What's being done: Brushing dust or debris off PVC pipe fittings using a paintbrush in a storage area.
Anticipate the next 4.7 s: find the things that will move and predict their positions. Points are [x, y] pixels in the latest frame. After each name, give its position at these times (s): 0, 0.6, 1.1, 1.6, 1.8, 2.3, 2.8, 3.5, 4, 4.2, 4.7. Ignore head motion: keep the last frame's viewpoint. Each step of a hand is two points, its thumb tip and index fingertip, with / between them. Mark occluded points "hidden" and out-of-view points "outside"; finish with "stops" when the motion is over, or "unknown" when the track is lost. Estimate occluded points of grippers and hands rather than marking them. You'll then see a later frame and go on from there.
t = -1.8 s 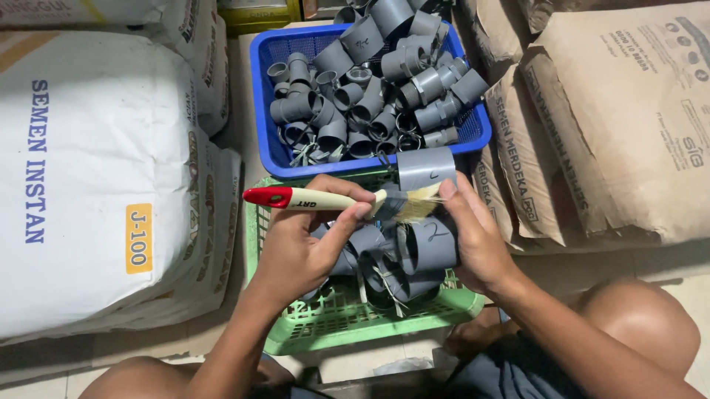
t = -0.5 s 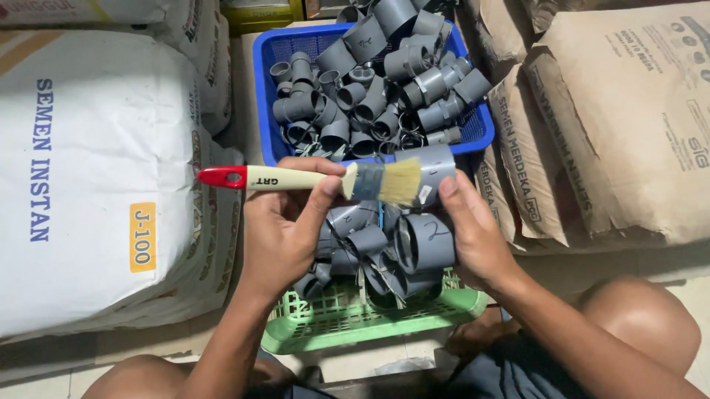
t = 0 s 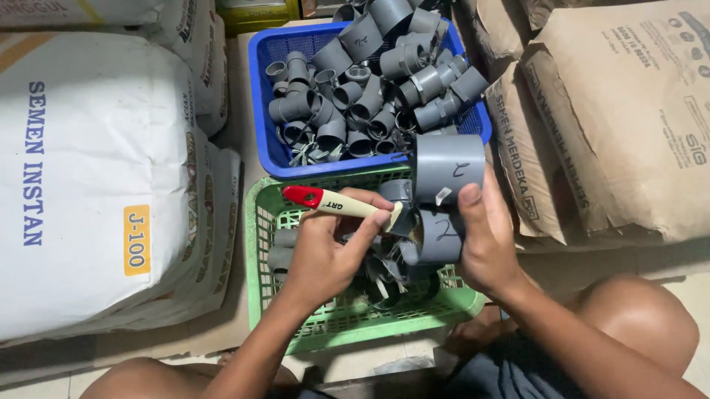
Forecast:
cream paintbrush with red tip: [357, 208] [357, 215] [350, 207] [356, 206] [348, 202] [354, 199] [275, 174] [331, 195] [322, 191] [345, 203] [342, 197]
tied bunch of gray PVC couplings: [430, 216] [428, 215] [431, 211] [433, 213] [439, 205] [405, 198] [394, 199] [413, 212] [426, 199] [413, 211] [412, 210]
left hand: [382, 216]/[386, 206] [387, 224]/[392, 212] [374, 215]/[379, 206] [382, 214]/[387, 203] [378, 209]/[385, 201] [371, 197]/[380, 190] [306, 169]/[310, 164] [356, 199]/[363, 195] [351, 195]/[356, 188] [370, 206]/[376, 201] [368, 194]/[371, 184]
right hand: [477, 184]/[452, 149] [473, 188]/[450, 153] [478, 180]/[453, 148] [480, 183]/[457, 152] [493, 172]/[463, 144] [420, 219]/[430, 153] [411, 226]/[440, 142] [464, 201]/[432, 158] [477, 172]/[457, 150] [456, 188]/[437, 163] [452, 180]/[431, 158]

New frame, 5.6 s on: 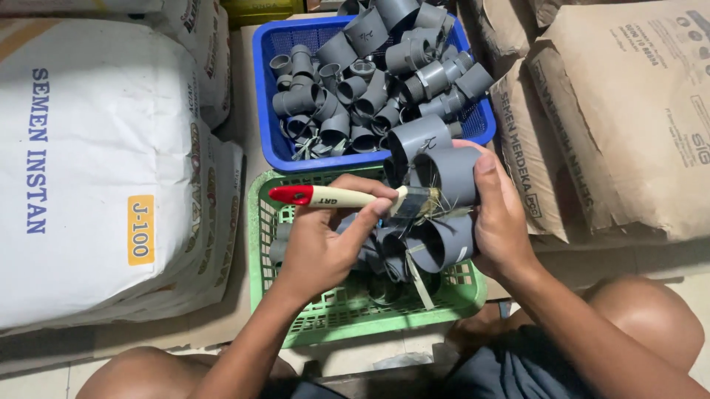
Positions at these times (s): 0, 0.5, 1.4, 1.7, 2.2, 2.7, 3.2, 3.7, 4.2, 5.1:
cream paintbrush with red tip: [355, 198] [360, 196] [352, 196] [343, 186] [346, 182] [315, 168] [346, 191] [341, 184] [355, 193] [350, 188]
tied bunch of gray PVC couplings: [433, 202] [429, 205] [421, 204] [419, 195] [413, 195] [399, 197] [425, 185] [428, 196] [414, 207] [424, 201]
left hand: [386, 201]/[394, 193] [383, 199]/[387, 189] [377, 204]/[385, 196] [369, 183]/[376, 171] [362, 176]/[371, 170] [328, 160]/[339, 154] [372, 192]/[378, 185] [371, 183]/[379, 174] [383, 199]/[391, 191] [381, 191]/[388, 181]
right hand: [486, 153]/[454, 142] [471, 162]/[446, 149] [464, 163]/[448, 144] [450, 182]/[449, 143] [456, 170]/[432, 148] [384, 247]/[402, 180] [457, 171]/[428, 172] [453, 169]/[445, 135] [433, 174]/[422, 147] [445, 172]/[436, 141]

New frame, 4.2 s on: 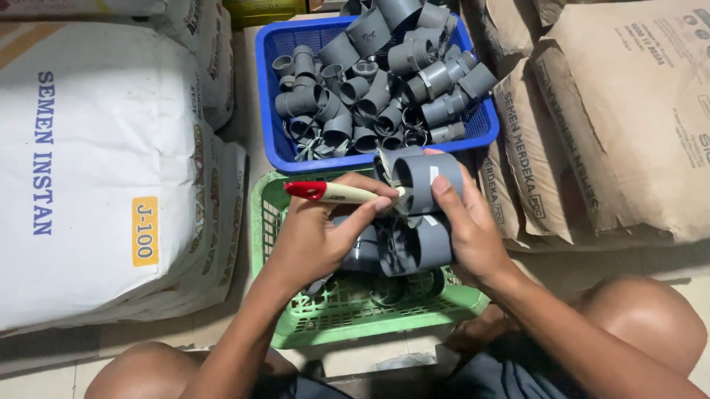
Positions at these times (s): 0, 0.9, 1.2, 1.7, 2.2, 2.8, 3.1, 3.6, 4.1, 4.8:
cream paintbrush with red tip: [357, 195] [353, 190] [341, 181] [345, 178] [338, 178] [334, 179] [350, 191] [332, 178] [350, 195] [371, 204]
tied bunch of gray PVC couplings: [417, 208] [426, 203] [423, 203] [420, 201] [423, 199] [421, 198] [418, 201] [417, 204] [420, 205] [444, 180]
left hand: [385, 201]/[393, 193] [383, 193]/[391, 183] [362, 179]/[372, 170] [365, 180]/[370, 169] [361, 176]/[372, 170] [361, 178]/[371, 170] [371, 188]/[380, 176] [355, 176]/[365, 166] [381, 189]/[385, 178] [394, 212]/[402, 203]
right hand: [436, 176]/[425, 149] [448, 174]/[439, 143] [443, 181]/[436, 145] [445, 178]/[439, 143] [444, 181]/[439, 141] [442, 174]/[436, 137] [436, 180]/[432, 143] [440, 175]/[432, 143] [441, 178]/[434, 143] [491, 149]/[470, 141]

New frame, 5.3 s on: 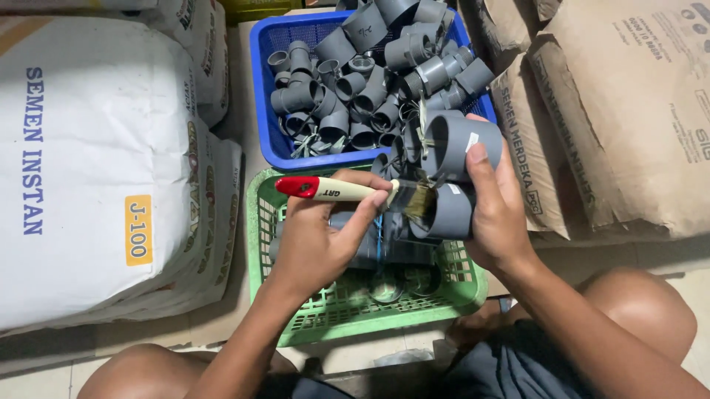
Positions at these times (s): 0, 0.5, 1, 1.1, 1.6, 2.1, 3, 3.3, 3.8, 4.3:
cream paintbrush with red tip: [359, 193] [357, 194] [366, 204] [364, 199] [351, 186] [306, 165] [361, 207] [374, 232] [353, 186] [372, 219]
tied bunch of gray PVC couplings: [439, 175] [437, 176] [435, 179] [435, 180] [415, 210] [423, 174] [416, 173] [423, 167] [422, 172] [416, 168]
left hand: [383, 198]/[389, 190] [382, 200]/[387, 191] [394, 211]/[397, 201] [390, 205]/[394, 195] [375, 186]/[383, 180] [334, 161]/[339, 154] [387, 211]/[392, 200] [391, 217]/[397, 206] [374, 185]/[383, 182] [394, 219]/[401, 198]
right hand: [477, 144]/[469, 115] [472, 147]/[467, 117] [464, 155]/[463, 121] [460, 156]/[460, 121] [446, 199]/[442, 142] [465, 176]/[440, 127] [442, 187]/[446, 133] [451, 177]/[456, 127] [456, 173]/[443, 135] [438, 188]/[447, 132]

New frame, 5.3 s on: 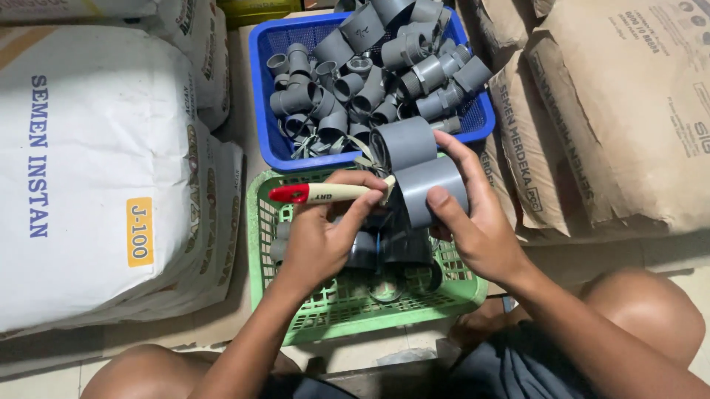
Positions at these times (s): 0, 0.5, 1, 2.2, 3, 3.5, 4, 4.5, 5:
cream paintbrush with red tip: [346, 192] [372, 212] [333, 183] [334, 182] [416, 211] [528, 157] [465, 202] [487, 155] [466, 167]
tied bunch of gray PVC couplings: [410, 173] [420, 162] [421, 165] [419, 158] [396, 175] [380, 176] [372, 176] [360, 186] [359, 194]
left hand: [373, 194]/[383, 189] [397, 216]/[406, 202] [356, 185]/[362, 172] [326, 161]/[352, 182] [418, 232]/[415, 231] [353, 169]/[368, 160] [335, 167]/[343, 149] [328, 167]/[336, 150] [319, 165]/[319, 156]
right hand: [434, 189]/[435, 137] [454, 161]/[449, 130] [444, 171]/[441, 124] [434, 177]/[440, 141] [419, 232]/[397, 185] [547, 155]/[540, 150] [492, 219]/[463, 208] [535, 143]/[504, 147] [489, 149]/[468, 161]

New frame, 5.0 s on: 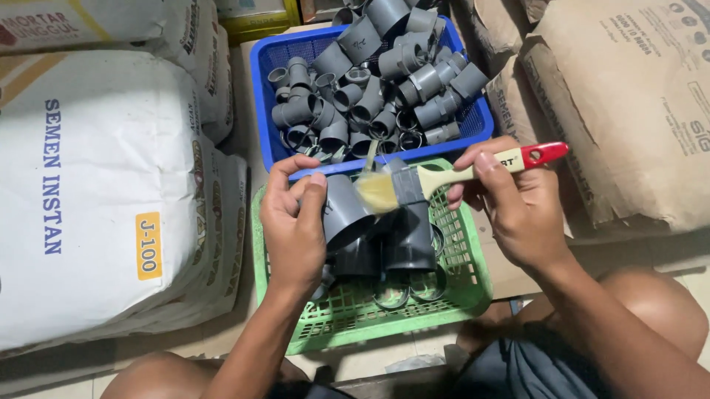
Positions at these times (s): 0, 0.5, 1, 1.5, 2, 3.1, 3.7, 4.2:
cream paintbrush with red tip: [460, 174] [448, 191] [448, 180] [449, 180] [473, 167] [484, 190] [445, 198] [440, 196]
tied bunch of gray PVC couplings: [357, 204] [361, 205] [361, 205] [360, 203] [364, 205] [345, 190] [356, 190] [351, 191]
left hand: [317, 176]/[318, 168] [319, 176]/[318, 170] [327, 180]/[324, 173] [327, 181]/[324, 175] [324, 179]/[323, 171] [305, 165]/[297, 149] [332, 180]/[334, 145] [323, 177]/[321, 142]
right hand: [482, 156]/[462, 168] [456, 174]/[437, 185] [462, 165]/[440, 177] [461, 168]/[441, 175] [481, 151]/[461, 167] [513, 185]/[492, 188] [459, 192]/[436, 193] [451, 202]/[434, 195]

